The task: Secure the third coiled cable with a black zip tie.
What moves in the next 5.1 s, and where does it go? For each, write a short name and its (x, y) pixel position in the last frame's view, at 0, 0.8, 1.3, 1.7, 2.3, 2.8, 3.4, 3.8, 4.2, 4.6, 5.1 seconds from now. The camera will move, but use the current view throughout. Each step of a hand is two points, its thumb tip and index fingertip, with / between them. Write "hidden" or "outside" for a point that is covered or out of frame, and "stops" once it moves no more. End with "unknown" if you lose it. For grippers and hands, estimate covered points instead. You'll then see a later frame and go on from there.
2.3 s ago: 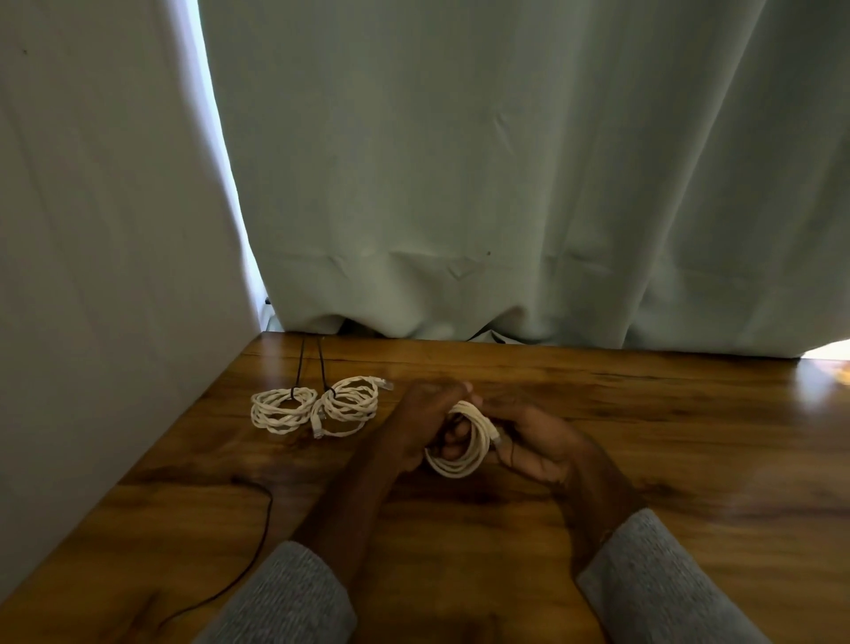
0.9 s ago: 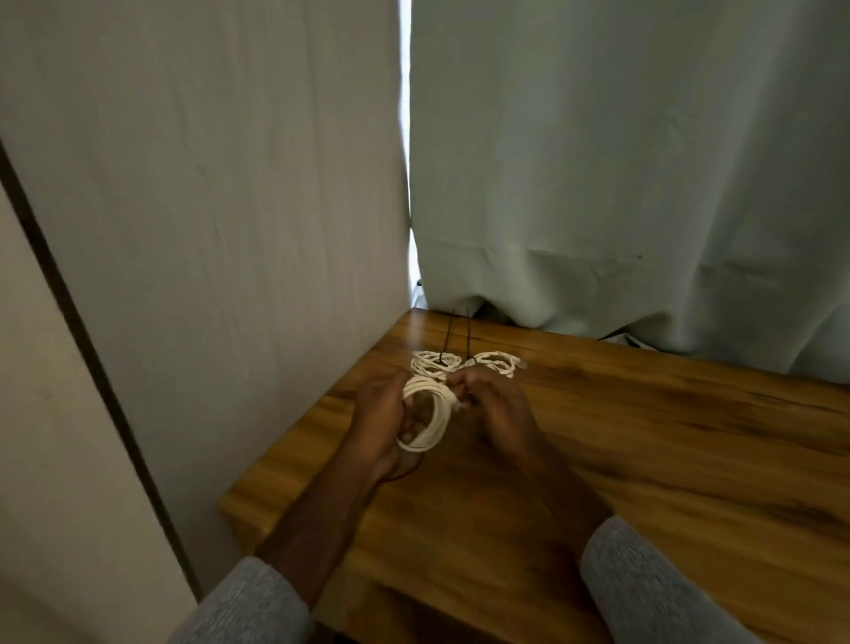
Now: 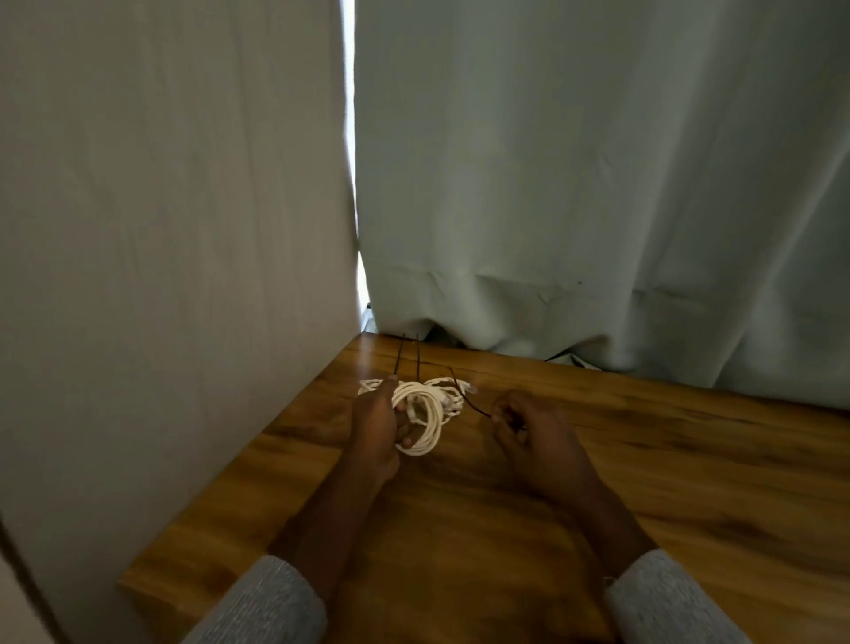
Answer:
coiled white cable: (417, 418) (486, 411) (483, 410) (496, 419) (518, 452) (522, 448) (534, 450) (527, 445) (524, 440) (523, 441) (518, 443)
black zip tie: (467, 400) (485, 376) (476, 385) (483, 372) (527, 417) (539, 408) (556, 414) (535, 425) (529, 421) (528, 422) (524, 426)
left hand: (399, 383)/(408, 402) (472, 374)/(478, 397) (472, 373)/(486, 380) (493, 381)/(509, 385) (533, 400)/(549, 413) (536, 401)/(545, 408) (547, 416)/(553, 419) (540, 407)/(548, 411) (533, 402)/(542, 408) stops
right hand: (493, 420)/(491, 424) (511, 420)/(514, 417) (521, 411)/(516, 406) (513, 409)/(505, 403) (531, 396)/(529, 396) (549, 391)/(551, 382) (585, 382)/(589, 375) (550, 393)/(543, 382) (550, 397)/(541, 387) (547, 398)/(539, 388) (540, 399)/(532, 390)

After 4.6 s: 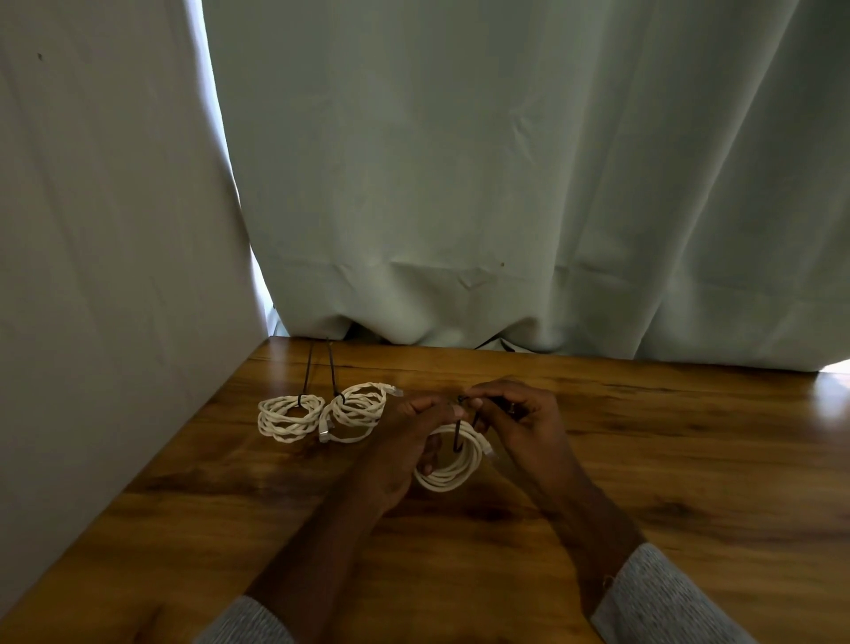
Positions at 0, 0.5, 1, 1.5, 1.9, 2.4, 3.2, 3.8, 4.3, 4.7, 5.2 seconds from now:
coiled white cable: (452, 458) (446, 461) (443, 462) (444, 463) (446, 455) (452, 449) (446, 444) (436, 443) (466, 457) (461, 450) (472, 455)
black zip tie: (458, 428) (454, 433) (451, 435) (459, 433) (471, 402) (474, 392) (451, 405) (435, 414) (480, 385) (492, 370) (490, 374)
left hand: (458, 409)/(468, 418) (454, 411)/(463, 421) (451, 412)/(464, 422) (460, 412)/(466, 423) (453, 402)/(463, 395) (439, 412)/(464, 411) (453, 404)/(449, 411) (416, 384)/(421, 416) (460, 398)/(469, 419) (474, 405)/(478, 397) (477, 413)/(479, 403)
right hand: (476, 401)/(466, 391) (469, 403)/(458, 396) (464, 414)/(453, 396) (470, 397)/(463, 395) (508, 365)/(500, 364) (514, 349)/(508, 348) (461, 395)/(456, 373) (437, 412)/(435, 428) (476, 373)/(468, 401) (486, 370)/(473, 393) (486, 371)/(475, 397)

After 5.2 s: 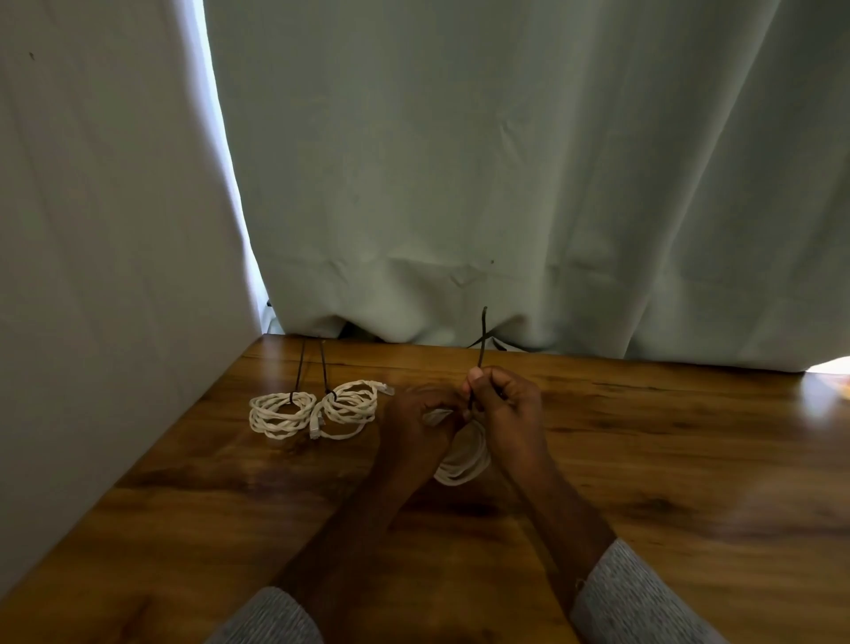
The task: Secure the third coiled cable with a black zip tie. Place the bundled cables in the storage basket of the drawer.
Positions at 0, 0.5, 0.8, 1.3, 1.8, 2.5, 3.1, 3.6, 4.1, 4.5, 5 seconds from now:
coiled white cable: (460, 451) (449, 466) (422, 468) (296, 473) (285, 475) (282, 477) (287, 475) (434, 462) (754, 564) outside hidden
black zip tie: (478, 372) (448, 391) (420, 381) (282, 397) (293, 469) (296, 462) (296, 468) (436, 454) (764, 556) outside hidden
twisted white cable bundle: (347, 408) (347, 408) (347, 408) (347, 408) (341, 409) (364, 433) (380, 441) (531, 456) outside outside hidden
left hand: (465, 410)/(467, 400) (447, 419)/(451, 413) (420, 413)/(428, 405) (288, 428)/(288, 427) (279, 443)/(281, 435) (269, 453)/(271, 444) (280, 450)/(280, 436) (429, 437)/(433, 426) (750, 532)/(748, 520) outside unknown
right hand: (474, 369)/(463, 394) (445, 377)/(436, 386) (411, 398)/(413, 371) (385, 422)/(375, 400) (347, 432)/(351, 395) (370, 418)/(395, 409) (398, 433)/(409, 436) (553, 448)/(567, 454) outside unknown

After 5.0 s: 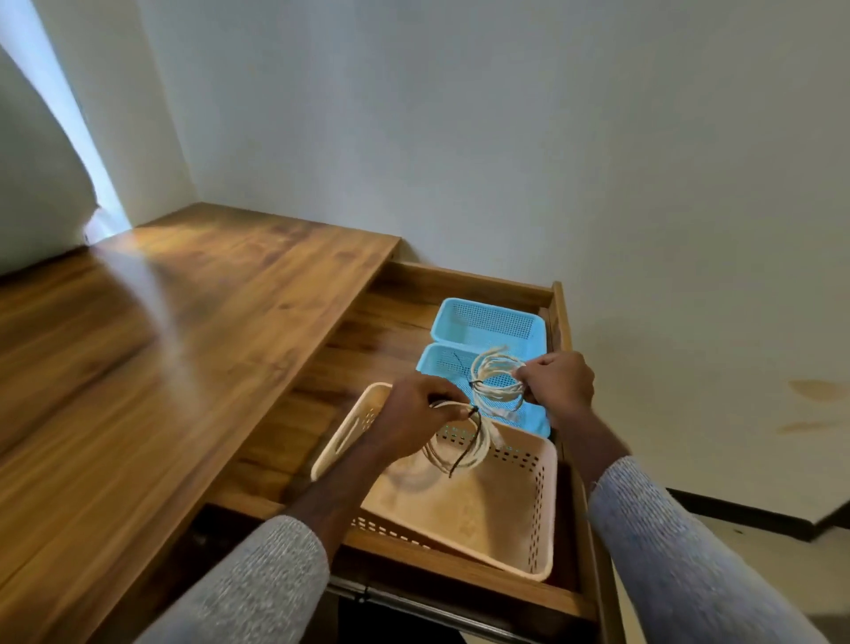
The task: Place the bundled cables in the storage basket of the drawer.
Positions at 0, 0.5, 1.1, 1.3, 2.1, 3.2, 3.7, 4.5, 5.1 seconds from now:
coiled white cable: (457, 437) (443, 492) (435, 491) (435, 488) hidden hidden hidden hidden (436, 492)
black zip tie: (471, 436) (452, 489) (442, 485) (450, 478) hidden hidden hidden hidden (455, 478)
twisted white cable bundle: (497, 382) (481, 393) stops
twisted white cable bundle: hidden hidden hidden hidden hidden hidden hidden outside (420, 342)
left hand: (461, 417)/(463, 403) (458, 472)/(463, 461) (455, 470)/(459, 441) (453, 472)/(451, 441) outside unknown
right hand: (516, 373)/(522, 374) (493, 387)/(503, 389) (482, 390)/(504, 384) (483, 377)/(488, 373) outside unknown

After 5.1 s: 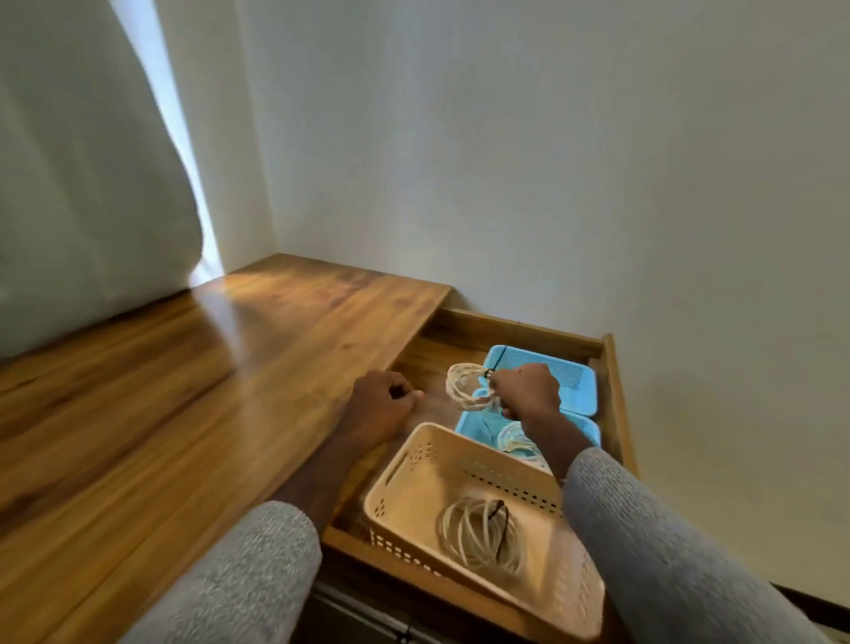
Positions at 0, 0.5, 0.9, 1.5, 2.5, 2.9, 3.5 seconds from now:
twisted white cable bundle: (470, 385) (528, 370) (526, 377) (555, 385) (555, 385) (555, 385) hidden
wooden drawer: (485, 458) (485, 458) (485, 458) (485, 458) (441, 435) (405, 418) (382, 420)
left hand: (422, 394)/(419, 403) (475, 386)/(472, 394) (491, 392)/(484, 400) (599, 442)/(585, 445) (524, 472)/(518, 441) (413, 469)/(424, 433) (324, 469)/(330, 409)
right hand: (490, 377)/(498, 385) (543, 367)/(550, 375) (538, 377)/(546, 385) (643, 435)/(640, 433) (516, 468)/(516, 428) (421, 475)/(432, 427) (347, 470)/(352, 426)

